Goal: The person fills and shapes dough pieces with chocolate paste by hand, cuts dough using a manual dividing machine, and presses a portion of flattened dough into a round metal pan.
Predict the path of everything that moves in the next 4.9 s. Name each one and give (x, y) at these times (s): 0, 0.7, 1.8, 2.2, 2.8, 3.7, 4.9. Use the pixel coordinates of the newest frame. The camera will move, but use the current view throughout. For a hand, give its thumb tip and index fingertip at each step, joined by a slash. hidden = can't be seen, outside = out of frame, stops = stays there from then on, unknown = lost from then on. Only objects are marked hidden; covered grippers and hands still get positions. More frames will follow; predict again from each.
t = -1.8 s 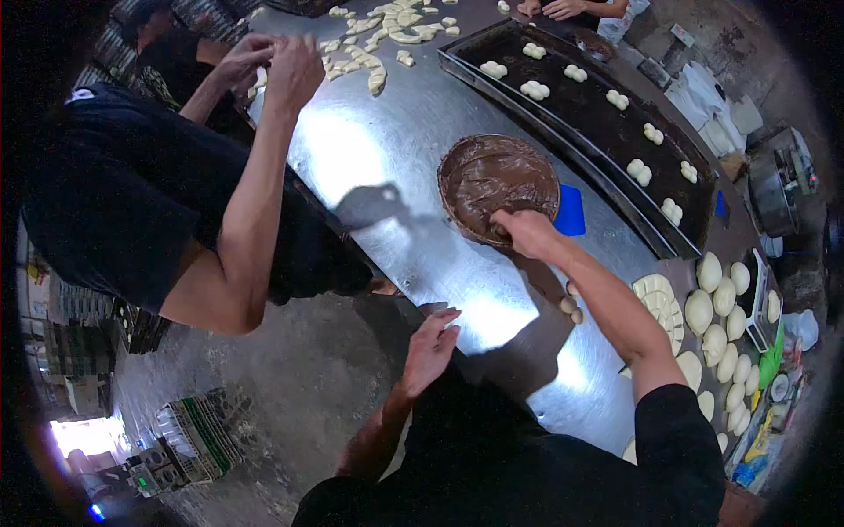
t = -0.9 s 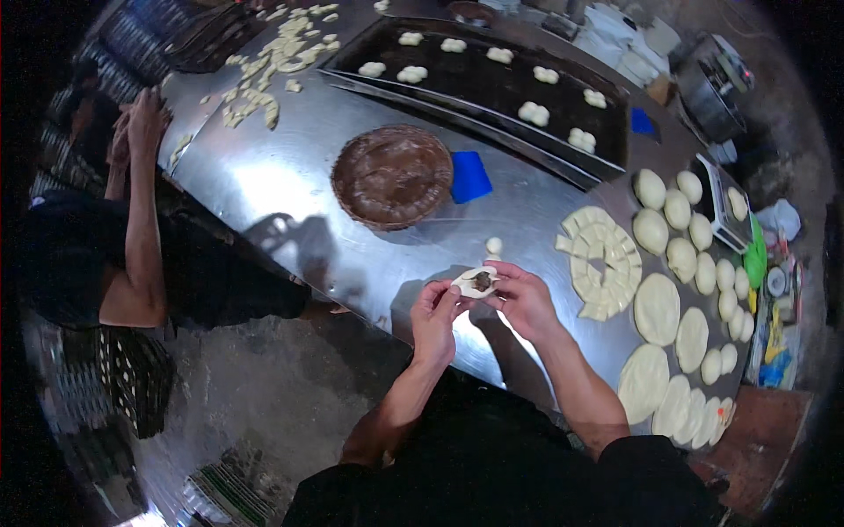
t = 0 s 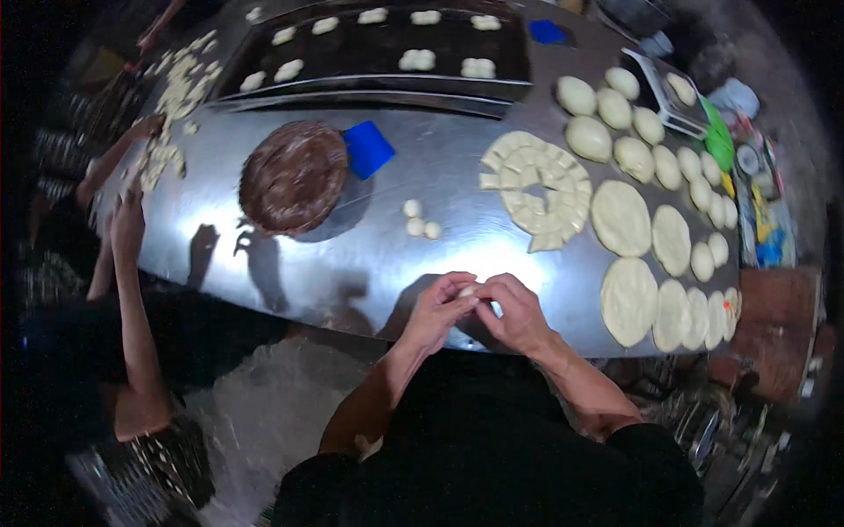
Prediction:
cluster of small dough balls: (419, 223) (419, 223) (419, 223) (425, 215) (520, 280) (461, 188) (360, 54)
chocolate-filled dough piece: (470, 291) hidden (535, 296) (439, 229) (527, 284) hidden hidden
chocolate-filled dough piece: hidden (493, 208) (468, 294) (468, 294) (431, 302) (378, 313) (498, 268)
left hand: (475, 299)/(475, 277) (499, 216)/(491, 202) (404, 204)/(403, 187) (423, 227)/(427, 183) (511, 288)/(531, 242) (377, 313)/(370, 297) (485, 265)/(483, 252)
right hand: (483, 302)/(481, 293) (555, 308)/(556, 304) (534, 297)/(539, 278) (435, 225)/(439, 189) (520, 296)/(540, 253) (461, 172)/(452, 168) (505, 273)/(500, 260)

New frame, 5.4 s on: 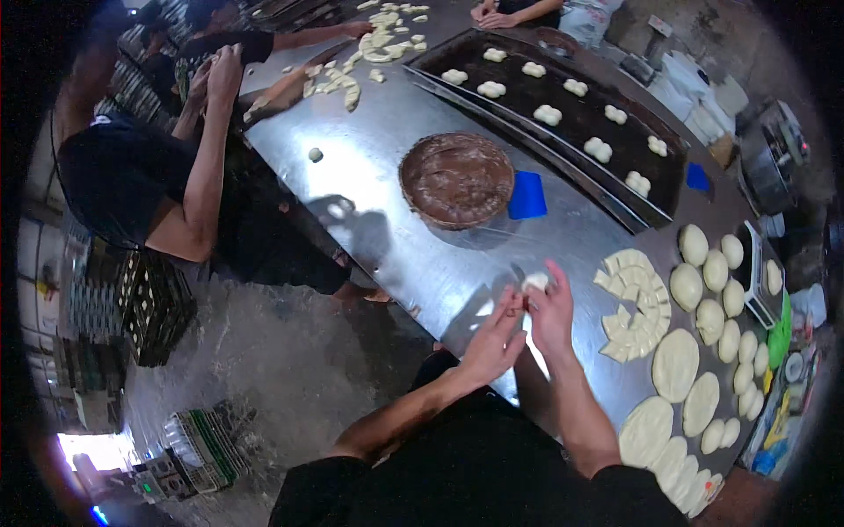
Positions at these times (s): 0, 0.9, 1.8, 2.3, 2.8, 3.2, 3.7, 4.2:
chocolate-filled dough piece: (534, 283) (479, 228) (544, 352) (561, 301) stops
chocolate-filled dough piece: hidden hidden hidden hidden (544, 304) (506, 319) (485, 334) (595, 373)
left hand: (519, 332)/(518, 297) (455, 277)/(462, 267) (549, 352)/(555, 343) (607, 312)/(603, 302) (542, 301)/(544, 287) (512, 319)/(510, 305) (488, 326)/(492, 321) (591, 341)/(595, 333)
right hand: (533, 284)/(545, 260) (479, 225)/(462, 212) (562, 357)/(566, 344) (586, 415)/(589, 406) (584, 378)/(587, 374) (580, 385)/(584, 379) (556, 308)/(557, 296) (600, 379)/(601, 371)

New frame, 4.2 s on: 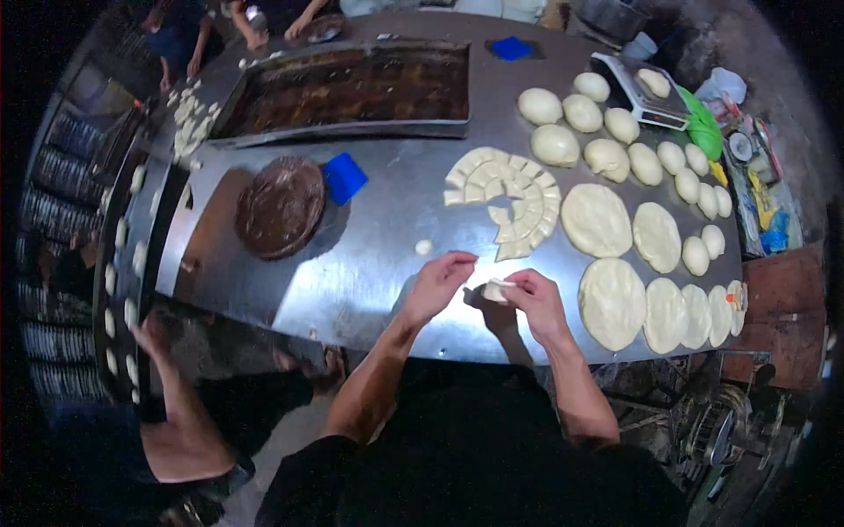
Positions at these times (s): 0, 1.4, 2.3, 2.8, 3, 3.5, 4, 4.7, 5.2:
chocolate-filled dough piece: (497, 290) (467, 304) (425, 288) (298, 225) (299, 230) (301, 242) (370, 272) (341, 280) (389, 288)
left hand: (470, 264)/(473, 254) (377, 289)/(376, 278) (406, 287)/(414, 278) (339, 306)/(327, 283) (303, 327)/(299, 314) (304, 290)/(312, 277) (363, 287)/(362, 275) (342, 289)/(350, 271) (398, 295)/(406, 279)
right hand: (505, 292)/(503, 284) (460, 315)/(459, 295) (426, 287)/(422, 268) (308, 228)/(290, 212) (304, 228)/(288, 228) (304, 235)/(292, 234) (389, 278)/(371, 253) (348, 285)/(342, 268) (403, 300)/(401, 292)

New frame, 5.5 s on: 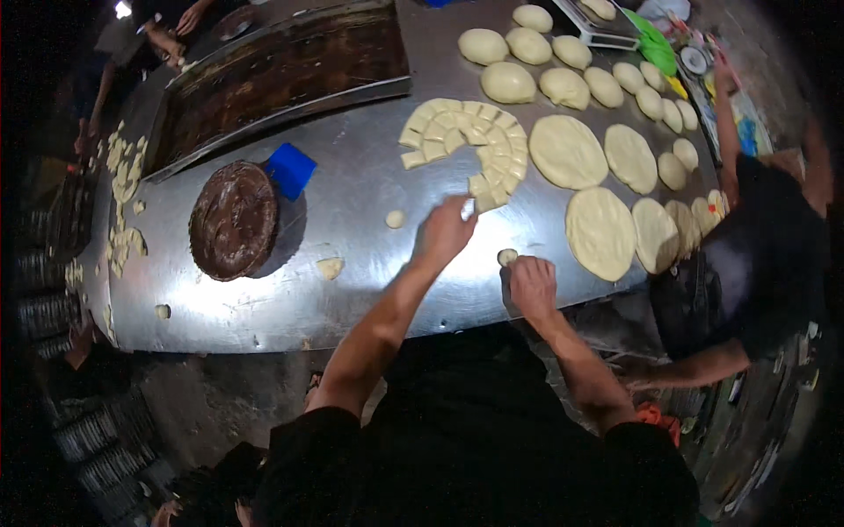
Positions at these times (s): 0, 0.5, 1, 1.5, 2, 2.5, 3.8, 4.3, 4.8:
chocolate-filled dough piece: (508, 257) (505, 263) (503, 268) (500, 274) (395, 204) (393, 223) stops
chocolate-filled dough piece: hidden (447, 196) (393, 283) (328, 320) (315, 317) (384, 287) hidden (305, 265) (382, 284)
left hand: (480, 218)/(469, 202) (449, 197)/(441, 185) (390, 285)/(386, 276) (327, 319)/(322, 310) (312, 315)/(312, 309) (371, 286)/(379, 274) (299, 353)/(293, 341) (305, 283)/(307, 268) (376, 291)/(367, 280)
right hand: (515, 270)/(516, 268) (507, 260)/(510, 253) (484, 265)/(482, 260) (488, 271)/(489, 253) (388, 208)/(386, 182) (393, 256)/(384, 228) (278, 218)/(266, 226) (308, 258)/(287, 257) (399, 286)/(383, 269)

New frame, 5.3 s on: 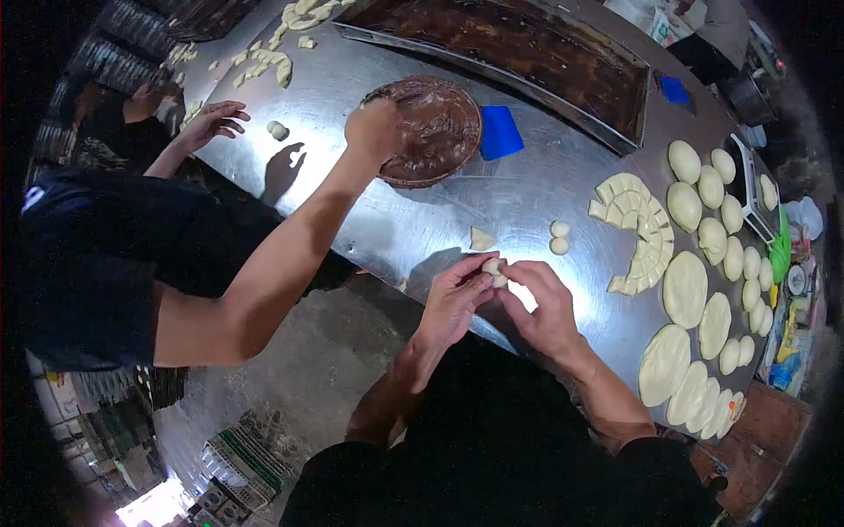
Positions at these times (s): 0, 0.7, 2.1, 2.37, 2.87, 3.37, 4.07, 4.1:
chocolate-filled dough piece: (494, 271) (601, 335) (578, 247) stops
chocolate-filled dough piece: hidden hidden (505, 281) (546, 285) (540, 284) (565, 287) (587, 301) (583, 302)
left hand: (486, 276)/(494, 256) (613, 272)/(614, 257) (508, 284)/(507, 274) (546, 291)/(549, 277) (498, 246)/(497, 241) (510, 234)/(511, 214) (581, 298)/(583, 284) (576, 294)/(579, 283)
right hand: (507, 285)/(509, 268) (600, 356)/(601, 352) (571, 253)/(580, 229) (554, 292)/(551, 276) (540, 284)/(536, 270) (559, 292)/(571, 261) (600, 309)/(603, 296) (597, 308)/(599, 292)

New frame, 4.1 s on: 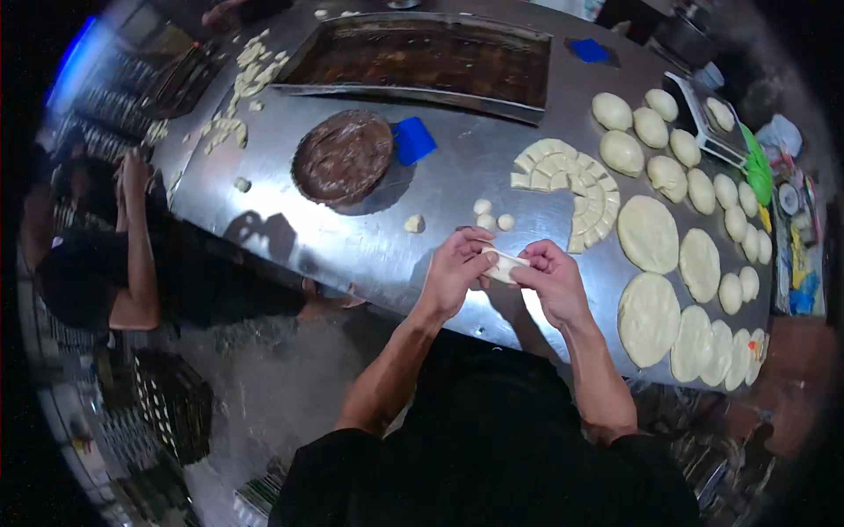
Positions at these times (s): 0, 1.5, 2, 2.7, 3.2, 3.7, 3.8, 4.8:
chocolate-filled dough piece: (502, 266) (362, 215) (429, 260) (406, 253) (566, 303) hidden hidden (491, 232)
flat cut dough piece: hidden hidden hidden hidden hidden (520, 272) (497, 275) (446, 251)
left hand: (493, 261)/(498, 251) (360, 237)/(368, 226) (423, 269)/(424, 258) (402, 256)/(415, 243) (557, 245)/(549, 235) (517, 263)/(513, 255) (495, 273)/(494, 265) (488, 228)/(494, 193)
right hand: (515, 268)/(517, 253) (367, 209)/(349, 206) (441, 267)/(433, 246) (417, 259)/(412, 243) (569, 321)/(568, 314) (571, 289)/(572, 284) (553, 293)/(553, 288) (503, 223)/(504, 189)

